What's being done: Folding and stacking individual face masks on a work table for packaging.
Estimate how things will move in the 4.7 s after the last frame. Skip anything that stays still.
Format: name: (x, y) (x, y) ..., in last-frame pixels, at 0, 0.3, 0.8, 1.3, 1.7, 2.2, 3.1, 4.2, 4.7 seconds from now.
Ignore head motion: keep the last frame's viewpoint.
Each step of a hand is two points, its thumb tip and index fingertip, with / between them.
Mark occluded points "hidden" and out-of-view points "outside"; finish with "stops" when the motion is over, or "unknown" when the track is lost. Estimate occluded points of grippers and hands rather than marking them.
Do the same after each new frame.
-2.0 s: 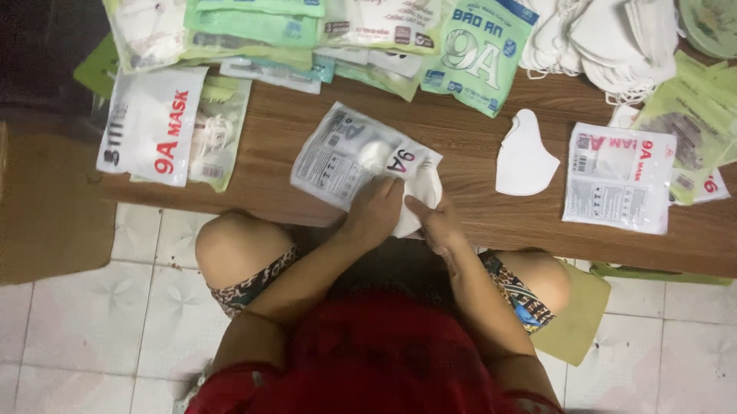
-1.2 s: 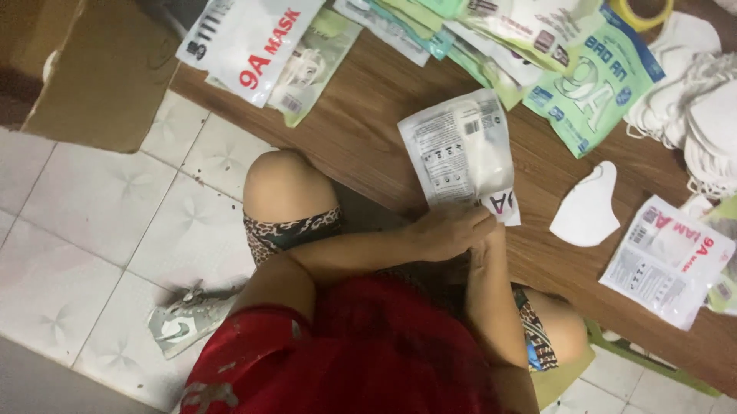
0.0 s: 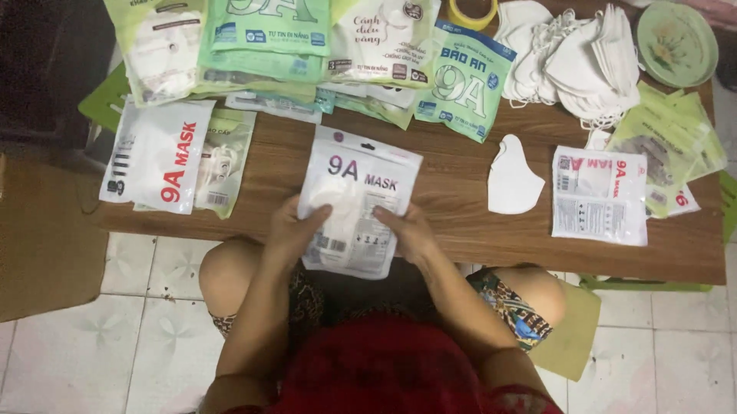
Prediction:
white bag with purple 9A MASK label: (357, 201) (334, 187) (232, 173) (230, 21) (341, 7) (345, 11) stops
white folded face mask: (512, 179) (512, 179) (512, 179) (512, 179) (512, 179) (512, 179) (471, 206) (444, 213) (449, 210)
white bag with red 9A MASK label: (600, 194) (600, 194) (600, 194) (600, 194) (600, 194) (600, 194) (600, 194) (650, 180) (642, 183)
left hand: (334, 207)/(327, 201) (257, 193)/(241, 184) (182, 247)/(148, 246) (231, 272)/(205, 250) (230, 249)/(235, 235) (331, 264)/(331, 248) (445, 223)/(466, 207) (428, 191)/(430, 191) (432, 188)/(432, 199)
right hand: (371, 208)/(376, 194) (347, 185)/(351, 174) (244, 164)/(252, 155) outside outside (492, 130)/(499, 113) (468, 195)/(462, 184) (603, 173)/(628, 150) (603, 51)/(638, 22)

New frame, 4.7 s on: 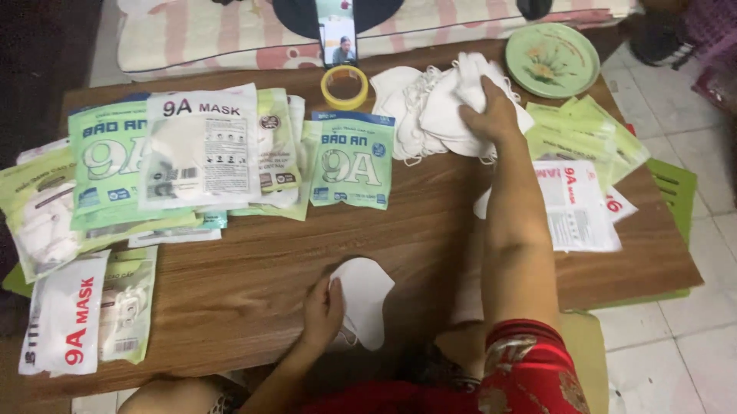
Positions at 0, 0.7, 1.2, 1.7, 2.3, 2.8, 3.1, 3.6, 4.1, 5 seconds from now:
white folded face mask: (363, 297) (361, 299) (361, 298) (359, 299) (347, 299) (312, 289) (313, 292) (305, 292) (300, 284) (309, 317)
bunch of white face masks: (477, 86) (466, 212) (422, 300) stops
small bunch of white face masks: hidden hidden (466, 107) (451, 107) (425, 253) (398, 263) stops
white folded face mask: hidden hidden hidden hidden hidden hidden hidden (428, 237) (370, 249) (323, 300)
left hand: (336, 281)/(342, 290) (334, 284)/(342, 289) (331, 282)/(342, 281) (331, 282)/(340, 286) (321, 279)/(331, 283) (283, 264)/(296, 262) (282, 265)/(297, 263) (279, 266)/(292, 266) (278, 268)/(288, 265) (297, 278)/(308, 276)
right hand: (463, 105)/(487, 71) (485, 191)/(484, 173) (448, 149)/(440, 103) (468, 113)/(461, 92) (427, 221)/(432, 198) (435, 229)/(438, 209) (433, 229)/(432, 205) (435, 225)/(436, 205) (372, 244)/(381, 234) (321, 281)/(329, 279)

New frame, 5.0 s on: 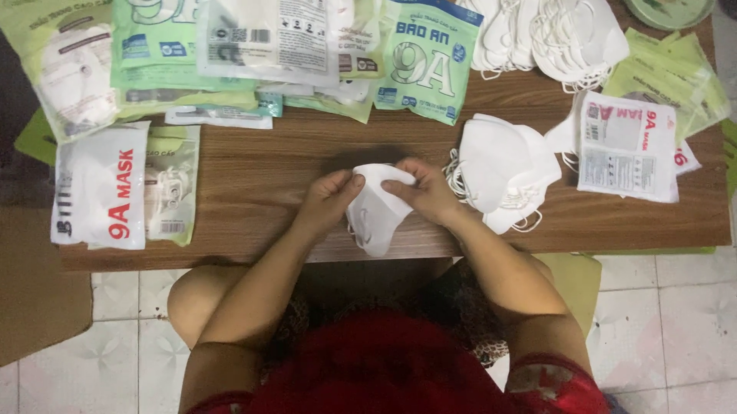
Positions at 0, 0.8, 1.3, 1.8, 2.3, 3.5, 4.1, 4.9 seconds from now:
white folded face mask: (380, 205) (370, 202) (368, 192) hidden hidden hidden hidden hidden
white folded face mask: (493, 156) (493, 156) (490, 149) (389, 201) (382, 202) (375, 201) (374, 201) (368, 190)
left hand: (358, 177)/(366, 178) (338, 171)/(348, 161) (338, 170)/(346, 161) (350, 171)/(359, 169) (352, 171)/(364, 174) (354, 183)/(366, 173) stops
right hand: (384, 184)/(391, 183) (484, 166)/(513, 138) (506, 131)/(518, 126) (402, 172)/(413, 167) (389, 176)/(399, 173) (480, 160)/(508, 135) (480, 158)/(513, 131) (492, 136)/(509, 125)

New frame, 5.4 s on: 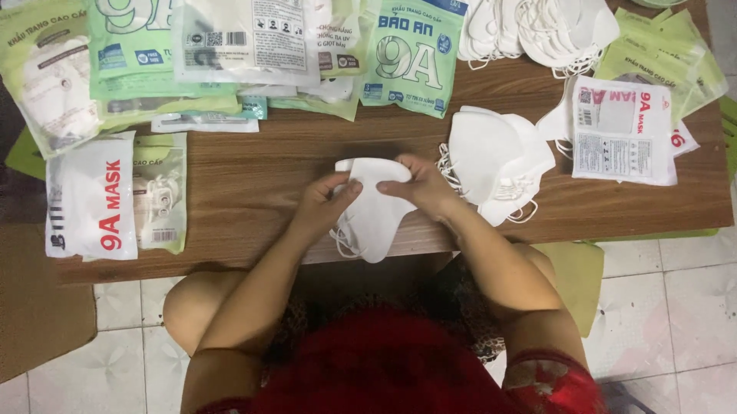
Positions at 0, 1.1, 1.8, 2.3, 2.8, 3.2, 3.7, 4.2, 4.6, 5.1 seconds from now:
white folded face mask: (378, 204) (362, 206) (355, 204) (351, 201) hidden hidden hidden hidden hidden hidden
white folded face mask: (484, 149) (484, 149) (484, 149) (420, 186) (377, 204) (367, 202) (359, 200) (361, 202) (362, 201) (350, 201)
white folded face mask: hidden hidden hidden hidden (478, 154) (478, 154) (478, 154) (478, 154) (472, 155) (389, 185)
left hand: (360, 185)/(362, 179) (344, 176)/(350, 177) (341, 173)/(348, 175) (341, 171)/(348, 173) (348, 177)/(360, 182) (345, 177)/(354, 180) (334, 172)/(343, 174) stops
right hand: (374, 188)/(387, 179) (474, 147)/(498, 120) (504, 135)/(498, 119) (423, 163)/(433, 147) (377, 182)/(389, 173) (389, 173)/(396, 160) (479, 148)/(498, 122) (494, 139)/(498, 119) (502, 123)/(503, 119) (412, 151)/(414, 147)

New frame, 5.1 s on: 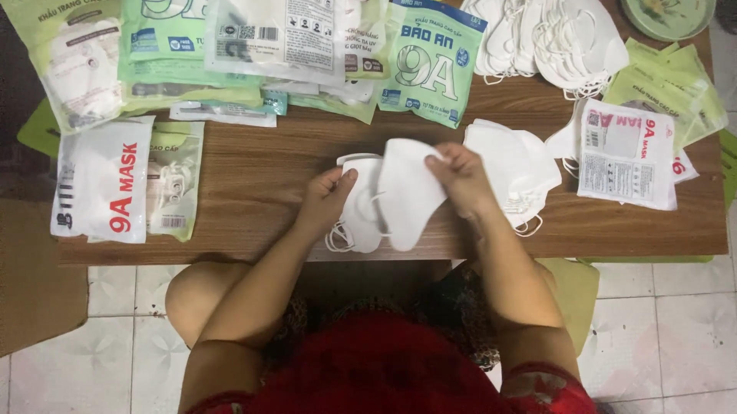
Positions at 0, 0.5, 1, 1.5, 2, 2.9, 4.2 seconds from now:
white folded face mask: (409, 187) (381, 201) (381, 204) (376, 203) (377, 204) hidden hidden
white folded face mask: hidden (493, 166) (493, 166) (493, 166) (490, 168) (380, 202) (362, 194)
white folded face mask: hidden hidden hidden hidden hidden (491, 167) (424, 185)
left hand: (351, 173)/(360, 178) (358, 175)/(369, 181) (362, 179)/(368, 182) (347, 172)/(340, 142) (357, 185)/(360, 171) (358, 178)/(363, 177) (341, 167)/(349, 167)
right hand: (427, 158)/(430, 154) (398, 174)/(400, 176) (395, 177)/(396, 175) (493, 163)/(514, 137) (500, 153)/(511, 145) (388, 190)/(398, 180) (435, 159)/(443, 156)

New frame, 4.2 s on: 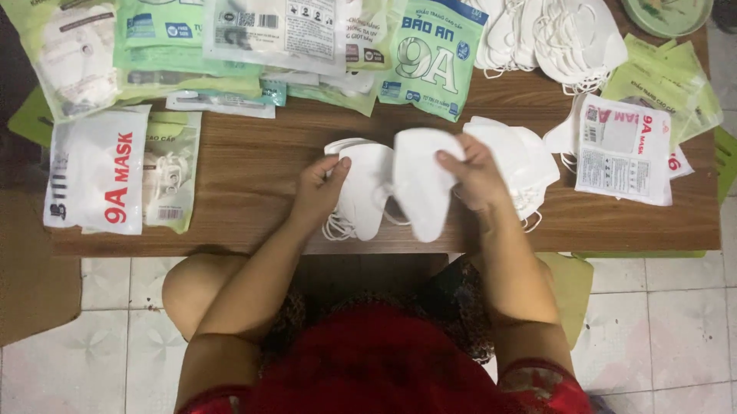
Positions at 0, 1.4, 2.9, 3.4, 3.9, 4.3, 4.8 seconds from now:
white folded face mask: (425, 178) (369, 195) hidden hidden hidden hidden hidden
white folded face mask: hidden (487, 163) (370, 193) (352, 189) hidden hidden hidden
white folded face mask: hidden hidden (486, 160) (395, 195) (380, 195) stops
left hand: (341, 160)/(349, 161) (344, 164)/(348, 163) (348, 164)/(355, 166) (344, 162)/(350, 164) (361, 171)/(364, 171) (355, 171)/(358, 168) (354, 169)/(359, 167)
right hand: (436, 152)/(445, 149) (493, 157)/(515, 137) (503, 147)/(507, 140) (410, 177)/(413, 157) (390, 182)/(398, 164) (489, 147)/(504, 127) (495, 155)/(511, 133)

